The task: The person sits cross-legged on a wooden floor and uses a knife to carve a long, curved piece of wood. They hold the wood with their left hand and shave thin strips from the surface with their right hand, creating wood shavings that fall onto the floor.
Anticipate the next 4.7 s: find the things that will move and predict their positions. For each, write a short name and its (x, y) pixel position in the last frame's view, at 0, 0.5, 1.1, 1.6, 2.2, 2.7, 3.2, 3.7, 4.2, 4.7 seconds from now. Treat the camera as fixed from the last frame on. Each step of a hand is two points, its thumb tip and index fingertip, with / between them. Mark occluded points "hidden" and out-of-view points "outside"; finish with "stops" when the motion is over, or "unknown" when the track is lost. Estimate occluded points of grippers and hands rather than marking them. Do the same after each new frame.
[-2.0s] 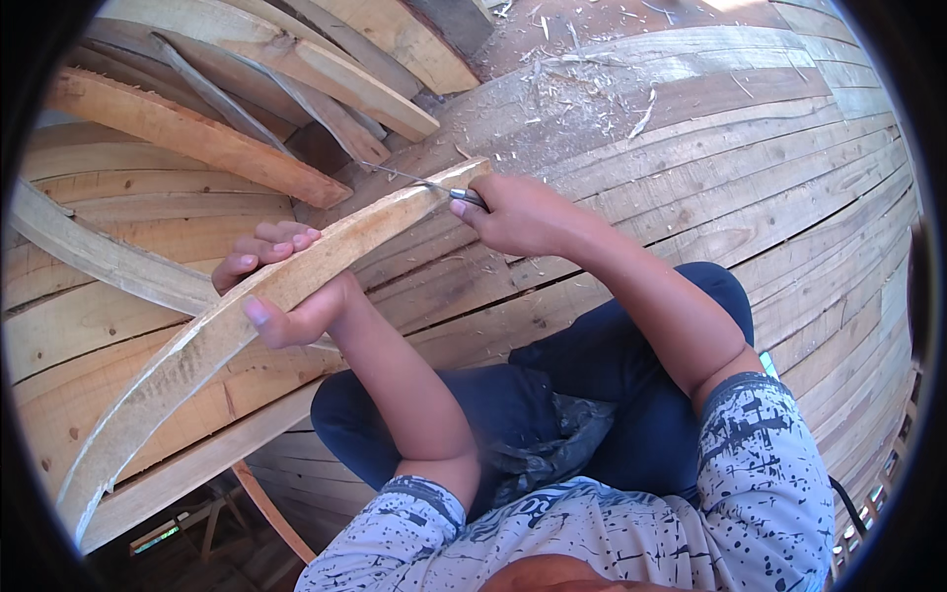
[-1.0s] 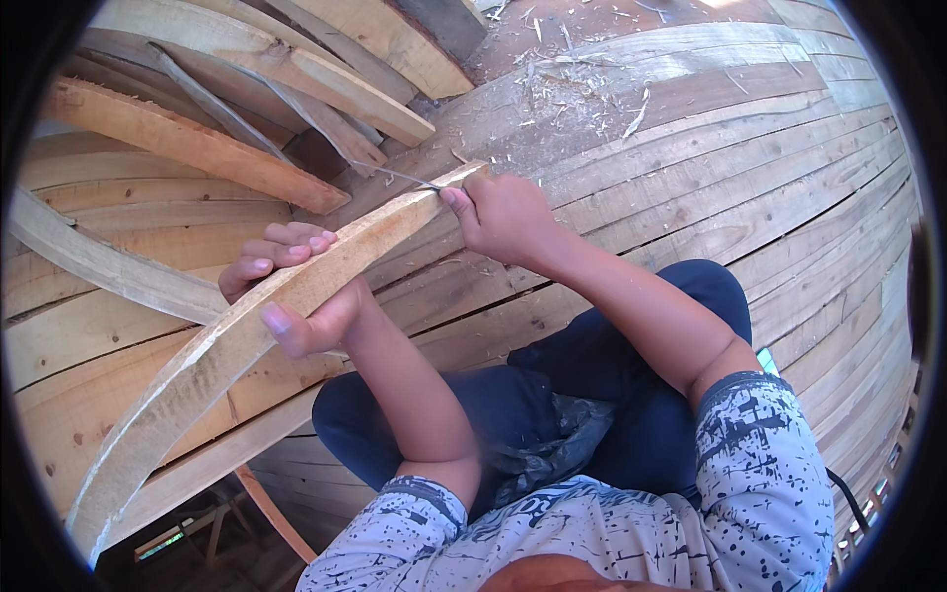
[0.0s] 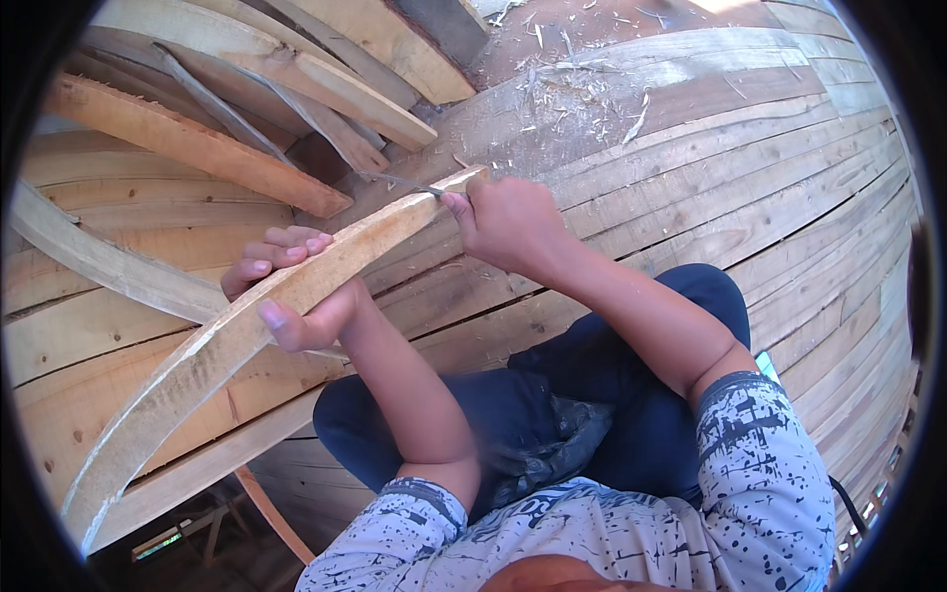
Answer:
carving knife: (432, 189) (447, 191) (439, 178) (443, 186) (442, 186) (437, 185) (448, 160) (444, 178) (448, 182) (455, 145)
left hand: (260, 314)/(257, 258) (276, 319)/(269, 255) (267, 309)/(269, 255) (264, 312)/(260, 256) (282, 310)/(276, 251) (273, 303)/(270, 255) (275, 317)/(269, 248) (280, 323)/(278, 249) (281, 318)/(277, 247) (271, 314)/(268, 250)
right hand: (454, 200)/(486, 213) (457, 208)/(492, 239) (465, 188)/(486, 193) (452, 192)/(476, 203) (456, 194)/(488, 216) (457, 193)/(481, 193) (469, 157)/(484, 177) (453, 186)/(489, 210) (453, 181)/(484, 217) (465, 160)/(505, 197)

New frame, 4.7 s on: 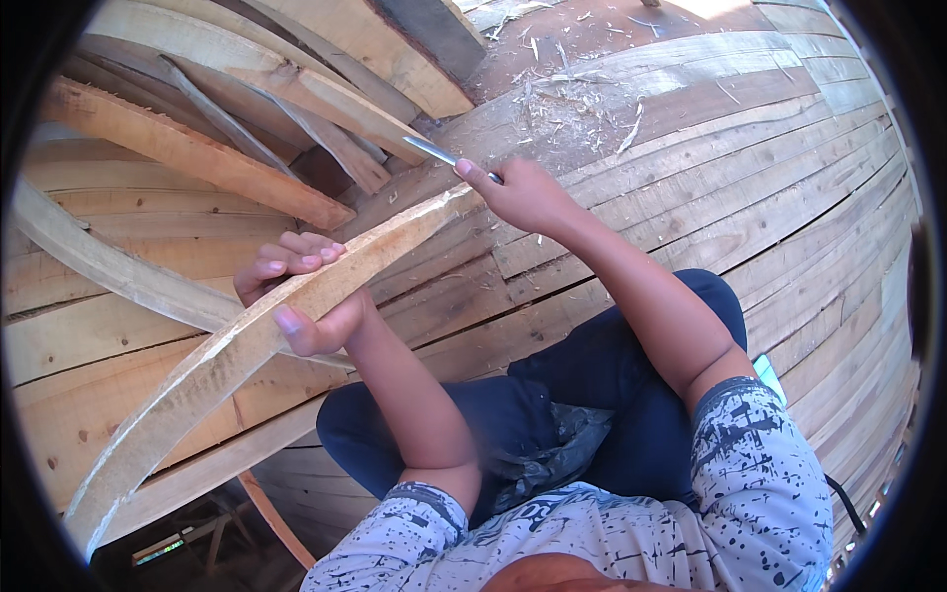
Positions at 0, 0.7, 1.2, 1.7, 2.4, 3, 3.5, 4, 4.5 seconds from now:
long curved piece of wood: (303, 295) (308, 298) (307, 295) (307, 294) (284, 290) (283, 291) (262, 296) (253, 163) (248, 172)
carving knife: (451, 160) (439, 198) (443, 181) (572, 58) (449, 204) (436, 204) (440, 205) (462, 174) (464, 174)
left hand: (277, 320)/(274, 261) (282, 328)/(281, 260) (282, 325)/(280, 259) (277, 322)/(278, 259) (250, 301)/(255, 264) (255, 300)/(252, 259) (272, 257)/(233, 254) (367, 146)/(325, 137) (316, 131)/(277, 139)
right hand: (461, 174)/(501, 209) (448, 194)/(486, 230) (452, 178)/(496, 207) (564, 76)/(575, 80) (455, 224)/(473, 224) (454, 218)/(471, 217) (457, 218)/(475, 244) (478, 168)/(486, 177) (467, 182)/(479, 193)

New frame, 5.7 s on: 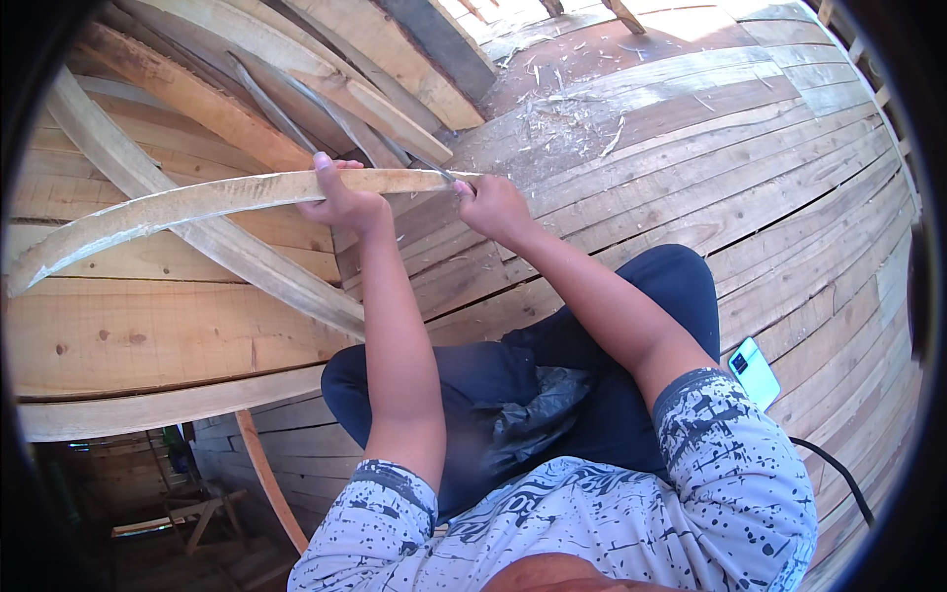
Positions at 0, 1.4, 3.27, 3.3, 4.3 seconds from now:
long curved piece of wood: (289, 188) (287, 184) (305, 149) (305, 153) (295, 179)
carving knife: (450, 179) (461, 153) (473, 169) (468, 170) (455, 171)
left hand: (317, 155)/(325, 164) (319, 151)/(314, 159) (350, 122)/(346, 133) (349, 124)/(348, 136) (332, 144)/(344, 158)
right hand: (462, 187)/(474, 196) (468, 160)/(472, 179) (475, 166)/(481, 186) (472, 164)/(478, 183) (462, 174)/(472, 187)

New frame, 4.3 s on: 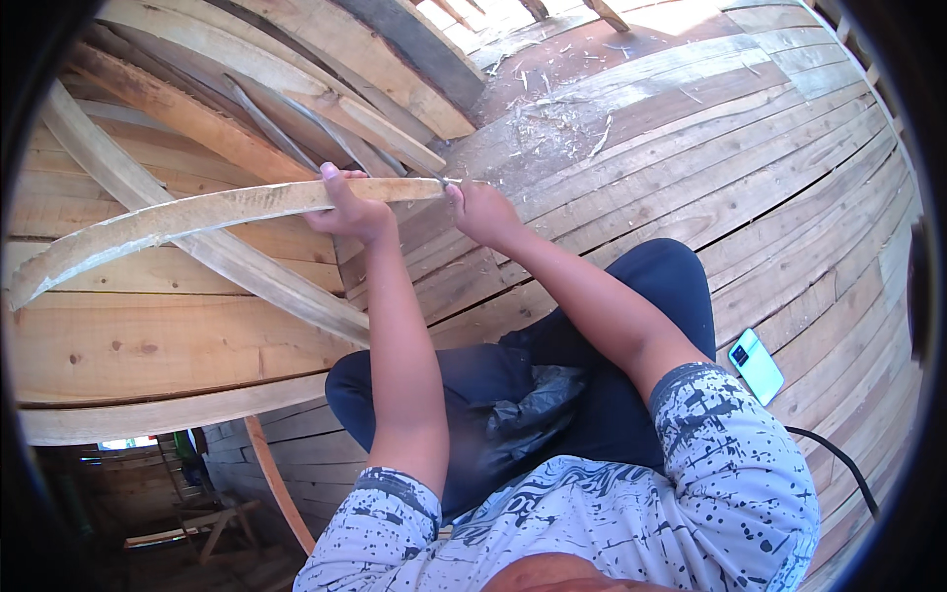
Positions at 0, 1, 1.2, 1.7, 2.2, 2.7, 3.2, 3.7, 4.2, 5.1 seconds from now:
long curved piece of wood: (290, 198) (292, 192) (294, 189) (292, 200) (291, 197) (285, 223) (287, 211) (284, 222) (295, 197) (294, 219)
carving knife: (444, 182) (446, 179) (448, 177) (449, 179) (461, 184) (452, 162) (460, 184) (450, 152) (468, 179) (469, 185)
left hand: (323, 165)/(335, 177) (329, 159)/(339, 171) (328, 160)/(338, 172) (321, 168)/(334, 176) (321, 165)/(323, 176) (310, 189)/(321, 193) (312, 179)/(314, 187) (308, 191)/(318, 195) (330, 167)/(339, 177) (324, 186)/(340, 193)
right hand: (450, 184)/(462, 196) (449, 182)/(465, 198) (447, 180)/(458, 196) (455, 179)/(460, 198) (467, 190)/(480, 199) (463, 173)/(476, 178) (469, 193)/(484, 194) (455, 168)/(464, 166) (470, 188)/(479, 215) (478, 179)/(487, 197)

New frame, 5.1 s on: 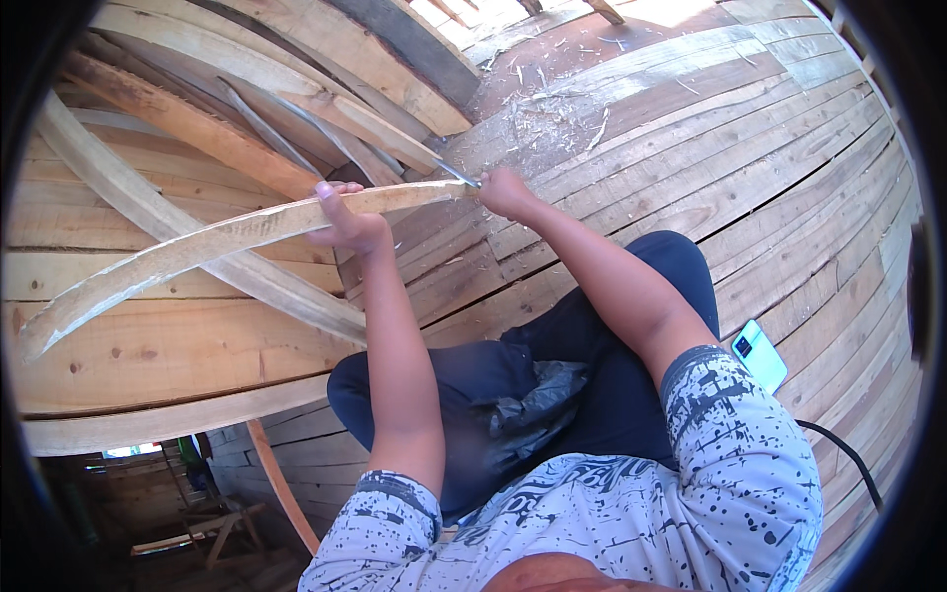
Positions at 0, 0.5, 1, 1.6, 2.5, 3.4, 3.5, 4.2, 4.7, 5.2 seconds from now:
long curved piece of wood: (291, 219) (293, 220) (294, 209) (292, 214) (290, 215) (289, 215) (289, 217) (290, 219) (293, 228) (306, 233)
carving knife: (468, 181) (462, 183) (478, 173) (458, 177) (485, 131) (456, 180) (456, 181) (506, 114) (468, 144) (453, 183)
left hand: (321, 185)/(337, 192) (321, 188)/(338, 193) (325, 178)/(342, 187) (320, 181)/(327, 185) (315, 184)/(327, 191) (314, 183)/(326, 190) (315, 182)/(326, 189) (314, 187)/(322, 192) (313, 196)/(324, 204) (300, 205)/(312, 214)
right hand: (477, 175)/(486, 192) (464, 178)/(480, 206) (473, 171)/(484, 197) (463, 178)/(484, 200) (488, 144)/(503, 155) (460, 175)/(472, 201) (459, 176)/(476, 199) (503, 130)/(515, 142) (473, 159)/(477, 158) (456, 180)/(474, 202)

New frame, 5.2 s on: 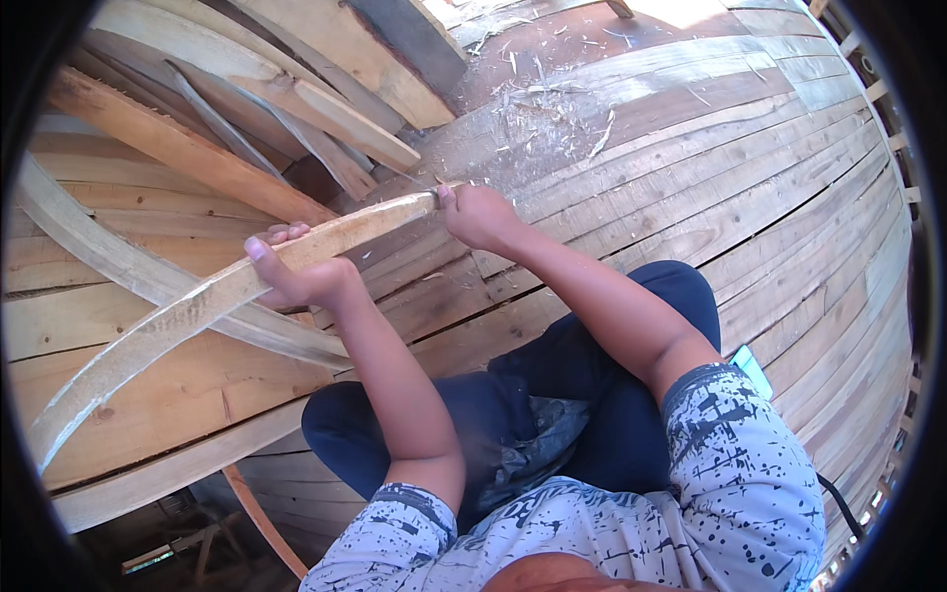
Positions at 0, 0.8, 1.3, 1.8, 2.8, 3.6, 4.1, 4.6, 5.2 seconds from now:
long curved piece of wood: (259, 272) (249, 249) (251, 293) (173, 306) (229, 488) (291, 376) (296, 386) (270, 398) (276, 377)
carving knife: (434, 191) (432, 195) (386, 218) (398, 204) (387, 298) (429, 215) (432, 200) (469, 179) (444, 185)
left hand: (248, 238)/(265, 245) (223, 251)/(245, 228) (199, 308)/(229, 284) (161, 329)/(143, 305) (186, 493)/(200, 467) (239, 382)/(252, 362) (248, 396)/(256, 379) (271, 394)/(261, 364) (278, 339)/(268, 334)
right hand: (438, 188)/(456, 212) (447, 203)/(457, 214) (408, 226)/(428, 238) (415, 215)/(431, 224) (410, 311)/(426, 308) (451, 198)/(453, 242) (440, 188)/(449, 229) (478, 174)/(481, 208) (444, 199)/(463, 210)

